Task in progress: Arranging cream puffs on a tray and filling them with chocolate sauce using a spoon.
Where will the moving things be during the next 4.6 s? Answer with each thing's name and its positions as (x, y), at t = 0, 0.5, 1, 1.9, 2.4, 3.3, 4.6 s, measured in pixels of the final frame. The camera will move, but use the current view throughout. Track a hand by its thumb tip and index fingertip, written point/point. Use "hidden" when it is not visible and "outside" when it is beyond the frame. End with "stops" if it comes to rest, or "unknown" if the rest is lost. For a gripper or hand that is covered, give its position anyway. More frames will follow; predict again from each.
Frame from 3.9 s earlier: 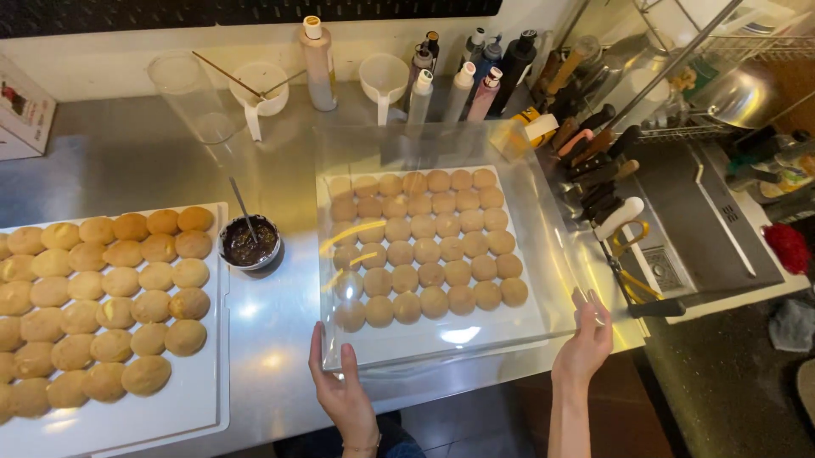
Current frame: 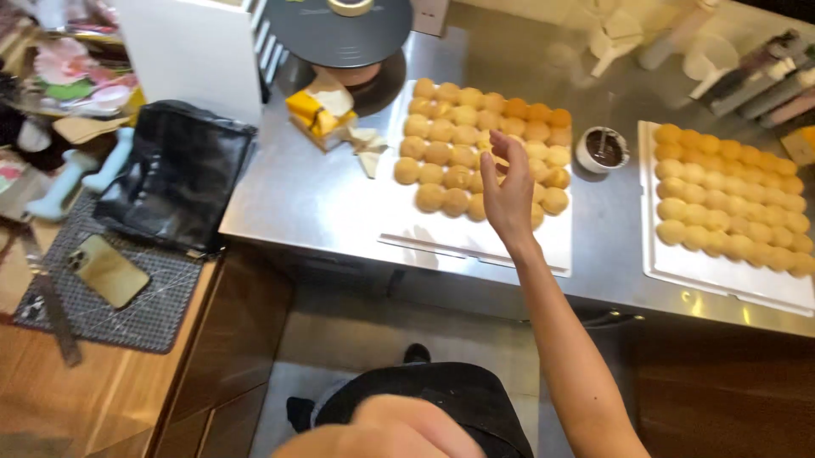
long metal spoon: (602, 142) (602, 142) (602, 142) (616, 140) (613, 152) (621, 158) (671, 172)
white cup of chocolate sauce: (601, 150) (601, 150) (601, 150) (601, 150) (601, 150) (595, 146) (611, 136)
right hand: (486, 156)/(493, 136) (664, 173)/(673, 159) (734, 175)/(700, 175) (643, 108)/(639, 117) (636, 129)/(634, 131) (653, 139)/(646, 142) (702, 177)/(681, 171)

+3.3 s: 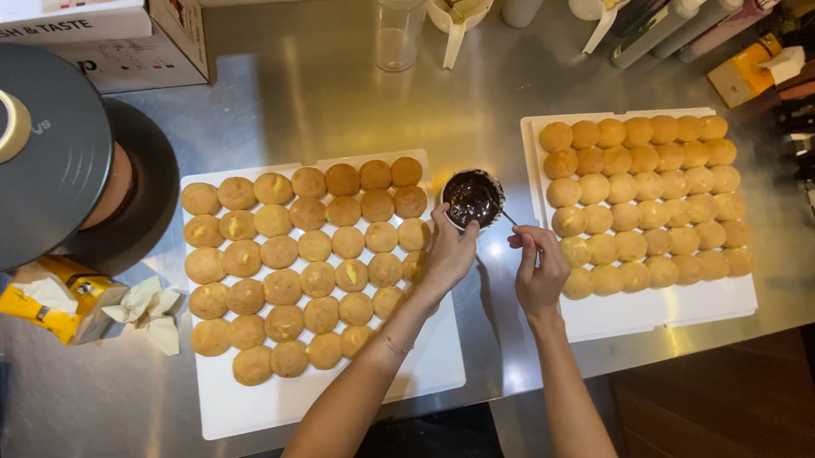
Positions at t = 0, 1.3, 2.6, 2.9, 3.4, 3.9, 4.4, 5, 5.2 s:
long metal spoon: (506, 216) (571, 208) (223, 215) (272, 201) (330, 188) (537, 218) (498, 216) (521, 224) (535, 210)
golden cream puff: (200, 198) (195, 200) (99, 266) (125, 248) (163, 197) (189, 200) hidden hidden hidden
golden cream puff: (237, 193) (237, 193) (237, 193) (237, 193) (237, 193) (237, 193) (238, 180) (165, 166) (130, 202)
left hand: (475, 223)/(448, 205) (212, 209)/(180, 177) (92, 270)/(112, 250) (124, 249)/(130, 234) (183, 202)/(160, 183) (194, 195)/(181, 185) (249, 199)/(241, 171) (138, 164)/(169, 151) (77, 198)/(147, 181)
right hand: (526, 233)/(518, 232) (602, 258)/(577, 244) (203, 229)/(205, 226) (282, 197)/(272, 205) (361, 208)/(344, 210) (572, 269)/(547, 253) (499, 229)/(500, 226) (534, 255)/(532, 249) (526, 248)/(529, 242)

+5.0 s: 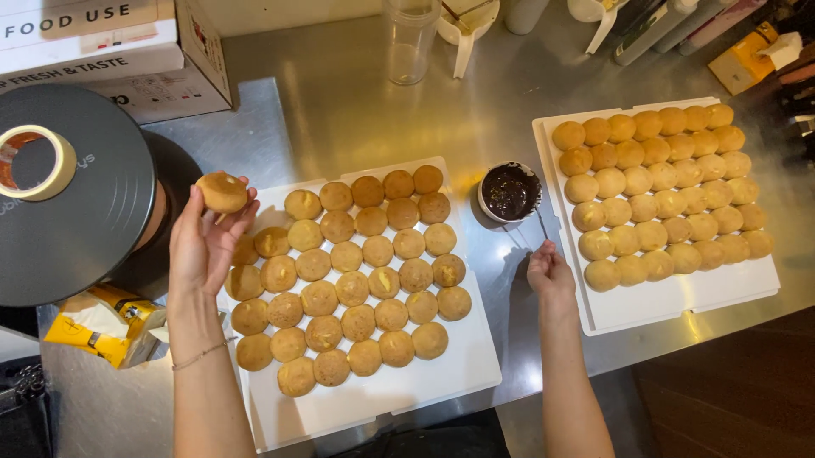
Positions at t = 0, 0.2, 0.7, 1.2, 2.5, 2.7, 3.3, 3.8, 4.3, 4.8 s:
long metal spoon: (540, 221) (552, 207) (276, 230) (261, 234) (455, 187) (582, 195) (518, 214) (551, 218) (476, 196) (280, 228)
golden cream puff: (223, 192) (196, 227) (122, 302) (126, 300) (256, 207) (270, 205) hidden hidden (244, 214) (244, 214)
golden cream puff: (303, 204) (303, 204) (303, 204) (303, 204) (303, 204) (303, 204) (298, 202) (291, 184) (169, 212) (130, 253)
left hand: (202, 192)/(224, 178) (153, 227)/(210, 207) (78, 307)/(136, 273) (93, 304)/(143, 273) (278, 217)/(266, 190) (293, 214)/(279, 195) (307, 213)/(295, 190) (304, 195)/(287, 177) (121, 207)/(179, 196) (102, 252)/(142, 236)
right hand: (557, 250)/(555, 244) (551, 244)/(554, 237) (304, 238)/(301, 239) (275, 246)/(277, 243) (466, 211)/(467, 207) (589, 221)/(586, 225) (525, 228)/(526, 222) (595, 235)/(575, 231) (523, 216)/(503, 213) (290, 246)/(290, 244)

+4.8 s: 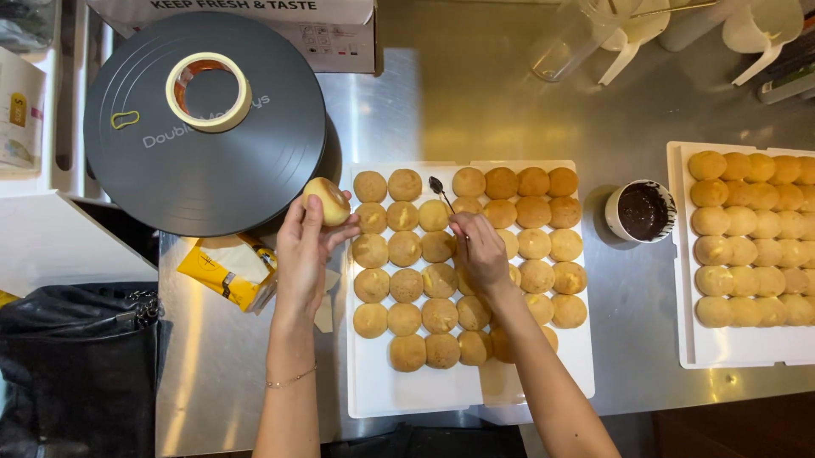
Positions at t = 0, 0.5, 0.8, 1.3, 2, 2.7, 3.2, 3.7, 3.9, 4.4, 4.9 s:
long metal spoon: (448, 204) (459, 203) (503, 196) (574, 199) (693, 227) (651, 237) (646, 210) (485, 196) (485, 194) (525, 194) (593, 192)
golden cream puff: (325, 202) (340, 198) (369, 179) (440, 171) (435, 174) stops
golden cream puff: (469, 182) (469, 182) (469, 182) (469, 182) (471, 160) (475, 131) (383, 134) (379, 156) (379, 156) (404, 156) (477, 168)
left hand: (310, 197)/(330, 187) (332, 193)/(345, 182) (378, 181)/(368, 159) (452, 184)/(444, 151) (469, 172)/(456, 149) (469, 131)/(457, 122) (345, 128)/(381, 121) (351, 150)/(380, 143) (356, 152)/(384, 147) (397, 149)/(402, 140) (480, 179)/(472, 151)
right hand: (453, 222)/(456, 220) (468, 217)/(468, 215) (545, 201)/(523, 203) (606, 222)/(596, 223) (749, 253)/(718, 244) (694, 269)/(672, 257) (662, 242)/(656, 240) (500, 211)/(497, 210) (500, 208)/(498, 208) (574, 199)/(551, 201) (645, 219)/(627, 218)

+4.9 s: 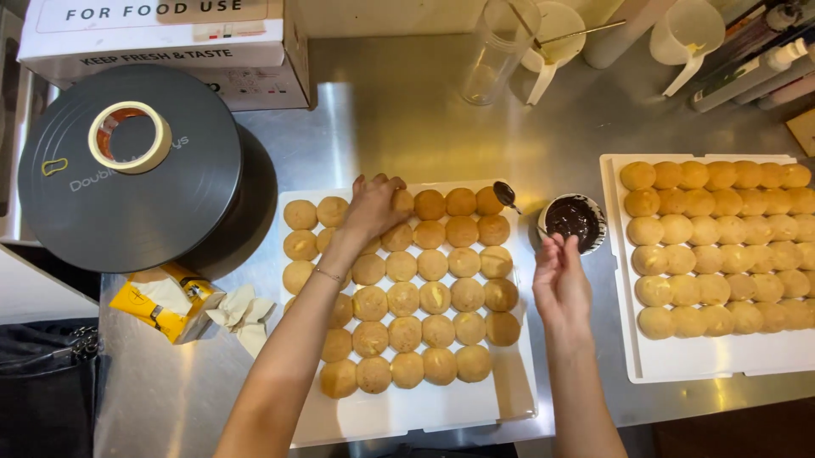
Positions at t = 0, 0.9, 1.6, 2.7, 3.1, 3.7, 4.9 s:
long metal spoon: (526, 216) (613, 240) (595, 223) (454, 219) (480, 219) (607, 238) (571, 252)
browned cream puff: (429, 204) hidden (356, 167) (330, 181) (380, 171) (422, 202) (415, 204)
browned cream puff: (460, 202) (460, 202) (460, 202) (460, 202) (460, 202) (460, 202) (384, 153)
left hand: (412, 212)/(403, 185) (435, 213)/(428, 194) (326, 150)/(360, 161) (326, 176)/(333, 167) (394, 174)/(377, 151) (438, 216)/(423, 190) (353, 142)/(389, 144)
right hand: (577, 240)/(559, 240) (646, 262)/(629, 257) (593, 256)/(593, 251) (474, 231)/(467, 230) (533, 230)/(513, 232) (657, 257)/(634, 255) (583, 275)/(581, 268)

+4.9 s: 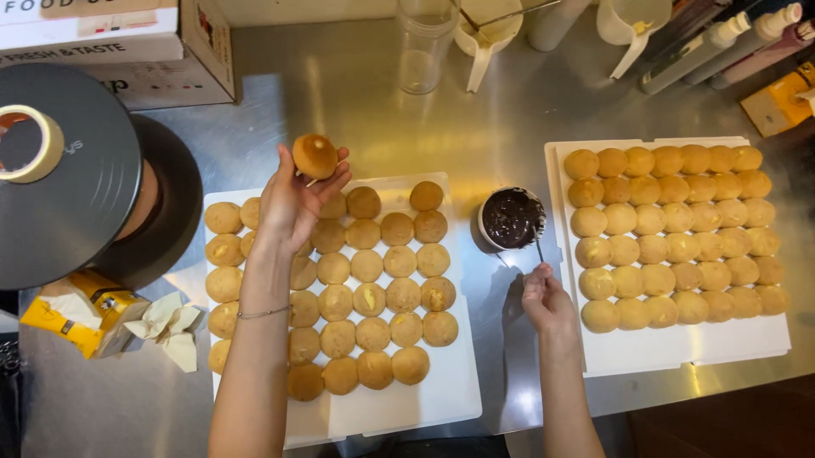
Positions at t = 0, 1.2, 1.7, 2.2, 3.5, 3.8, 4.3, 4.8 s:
long metal spoon: (539, 248) (441, 210) (460, 206) (596, 239) (517, 217) (458, 208) (461, 206) (494, 199)
browned cream puff: (315, 155) (309, 175) (379, 168) (404, 196) stops
browned cream puff: (427, 196) (427, 196) (427, 196) (427, 196) (405, 145) (393, 145) (399, 149) (413, 151)
left hand: (277, 144)/(324, 144) (299, 169)/(314, 160) (391, 176)/(376, 145) (414, 195)/(410, 181) (408, 135)/(409, 129) (395, 136)/(393, 127) (409, 144)/(398, 130) (429, 154)/(412, 135)
right hand: (551, 272)/(548, 265) (478, 215)/(462, 218) (496, 222)/(484, 223) (648, 266)/(622, 259) (570, 233)/(549, 229) (477, 222)/(473, 220) (480, 220)/(476, 220) (556, 205)/(530, 208)

